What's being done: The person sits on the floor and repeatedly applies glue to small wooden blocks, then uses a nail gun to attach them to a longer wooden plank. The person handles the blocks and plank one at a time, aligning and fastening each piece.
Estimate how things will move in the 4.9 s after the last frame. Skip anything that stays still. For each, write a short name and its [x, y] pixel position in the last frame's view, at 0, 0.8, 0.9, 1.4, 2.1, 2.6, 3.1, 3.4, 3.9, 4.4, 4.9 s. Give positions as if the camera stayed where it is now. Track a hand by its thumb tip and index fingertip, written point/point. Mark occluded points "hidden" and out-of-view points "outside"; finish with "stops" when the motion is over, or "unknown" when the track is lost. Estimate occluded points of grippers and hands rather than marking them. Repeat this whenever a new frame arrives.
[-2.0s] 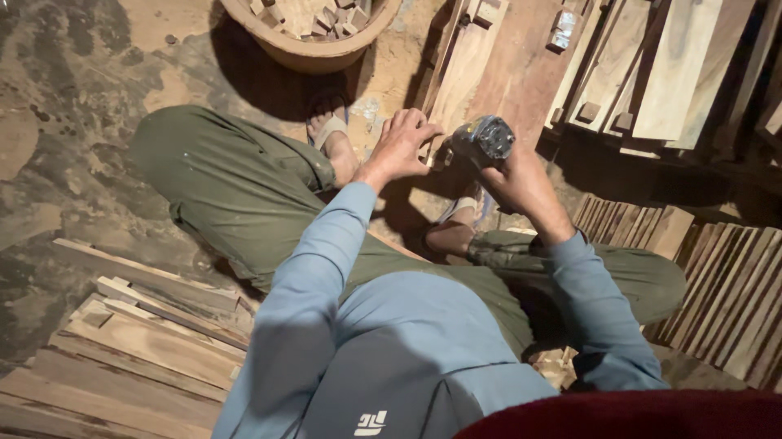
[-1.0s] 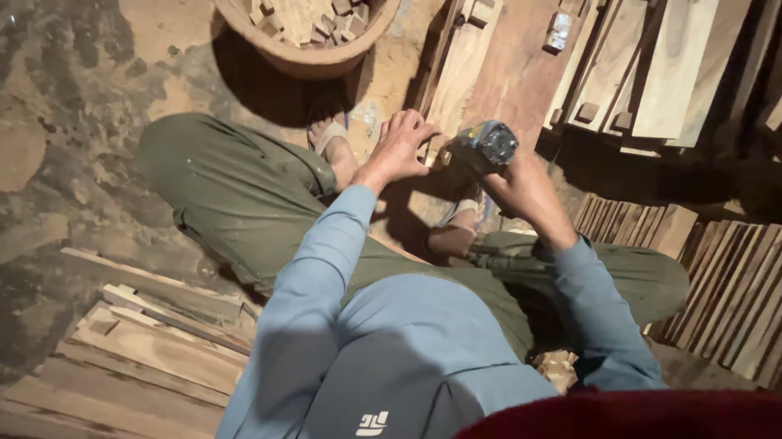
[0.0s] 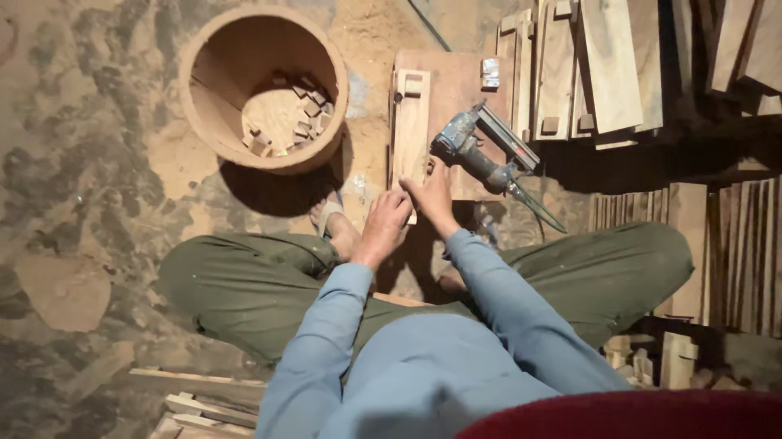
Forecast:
wooden plank with end blocks: [411, 140] [717, 255] [742, 338] [725, 413] [721, 347] hidden hidden hidden hidden hidden hidden
small glue-topped wooden block: [490, 82] [490, 82] [490, 82] [490, 82] [492, 78] [477, 105] [425, 195] [422, 199] [416, 199] stops
small pale wooden spacer piece: [411, 218] [395, 225] [400, 226] [408, 221] [410, 218] stops
left hand: [406, 222]/[410, 208] [393, 232]/[390, 218] [395, 232]/[396, 216] [406, 225]/[404, 212] [407, 223]/[403, 196] [411, 223]/[403, 188] [414, 222]/[398, 174] stops
right hand: [401, 178]/[430, 152] [629, 283]/[646, 279] [709, 353]/[740, 365] [698, 394]/[714, 408] [486, 71]/[513, 64] [471, 110]/[477, 90] [431, 187]/[428, 180] [422, 187]/[427, 185] [415, 182]/[421, 189] [416, 189]/[421, 202] [424, 194]/[409, 185]

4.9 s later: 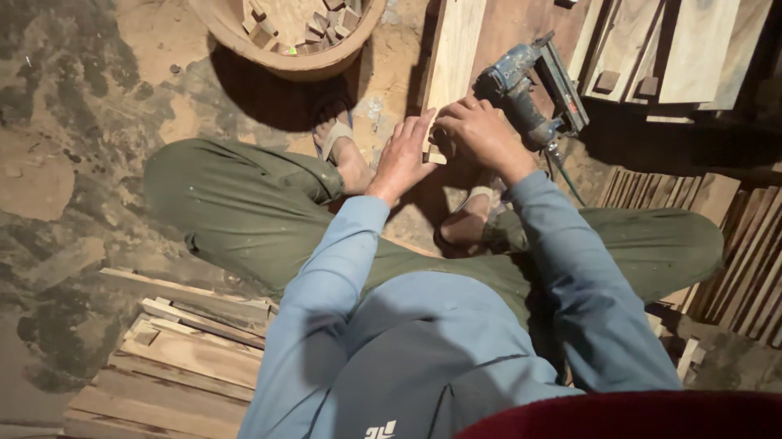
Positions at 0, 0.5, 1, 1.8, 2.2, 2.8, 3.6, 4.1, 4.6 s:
blue pneumatic nail gun: [530, 89] [530, 89] [530, 89] [526, 79] [533, 90] [483, 129] [509, 110] [532, 79] [535, 84]
small pale wooden spacer piece: [436, 157] [438, 157] [436, 158] [436, 159] [439, 158] [433, 156] [441, 155] [441, 160] [412, 123]
left hand: [433, 163]/[432, 107] [434, 165]/[434, 109] [431, 164]/[437, 119] [432, 167]/[435, 129] [434, 164]/[438, 127] [437, 156]/[439, 128] [436, 160]/[440, 125] [431, 158]/[441, 146] [404, 131]/[401, 115]
right hand: [455, 136]/[440, 122] [452, 147]/[454, 128] [446, 144]/[446, 131] [506, 103]/[536, 64] [524, 117]/[538, 77] [488, 158]/[487, 121] [513, 133]/[528, 86] [507, 111]/[516, 67] [433, 122]/[420, 117]

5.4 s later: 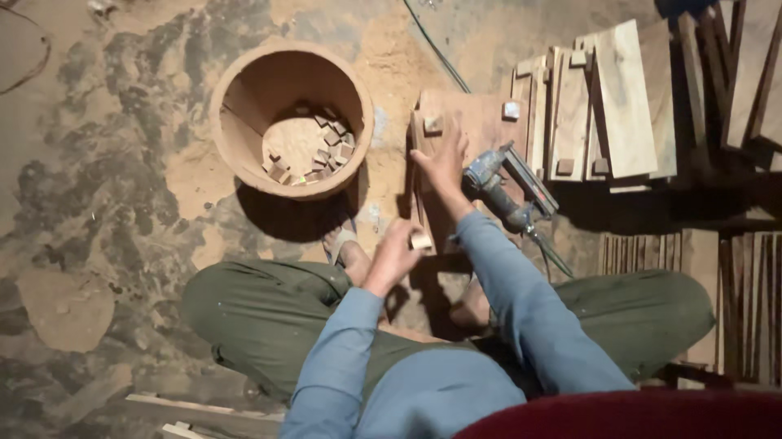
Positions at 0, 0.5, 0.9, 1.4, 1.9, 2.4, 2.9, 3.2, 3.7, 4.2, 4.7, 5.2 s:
blue pneumatic nail gun: [503, 183] [503, 183] [503, 183] [503, 183] [503, 183] [503, 183] [499, 178] [492, 180] [467, 224] [467, 226] [464, 231] [498, 186]
small glue-topped wooden block: [511, 111] [511, 111] [509, 110] [457, 219] [435, 230] stops
small pale wooden spacer piece: [420, 241] [442, 256] [430, 254] [431, 251] stops
left hand: [418, 245]/[417, 229] [437, 264]/[441, 248] [426, 259]/[429, 243] [427, 258]/[426, 228] [429, 256]/[427, 211] [429, 258]/[431, 221] [428, 258]/[429, 223] [430, 255]/[430, 222] [432, 251]/[431, 221] [432, 247]/[430, 220] [433, 246]/[431, 219] [429, 252]/[430, 220]
right hand: [411, 150]/[457, 111] [496, 111]/[534, 95] [494, 114]/[516, 102] [459, 231]/[459, 213] [433, 228]/[446, 213] [429, 228]/[434, 216] [479, 195]/[499, 171] [492, 191]/[504, 155] [475, 244]/[471, 217] [476, 247]/[470, 217] [472, 252]/[464, 223] [488, 200]/[504, 166]

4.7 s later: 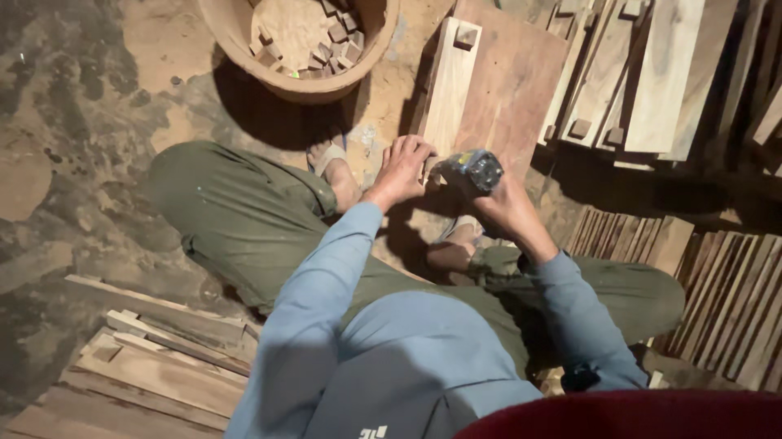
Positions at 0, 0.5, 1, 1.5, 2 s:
blue pneumatic nail gun: [470, 172] [517, 131] [525, 111] stops
pale wooden plank: [446, 95] [446, 95] [446, 95] [439, 105] [569, 246]
small pale wooden spacer piece: [423, 180] [428, 182] [424, 186] [365, 131] [423, 147]
left hand: [427, 182]/[433, 153] [422, 187]/[433, 153] [412, 188]/[425, 175] [377, 138]/[355, 134] [428, 154]/[429, 131]
right hand: [472, 196]/[471, 164] [502, 145]/[530, 110] [486, 133]/[508, 123] [427, 155]/[419, 157] [557, 348]/[551, 318]

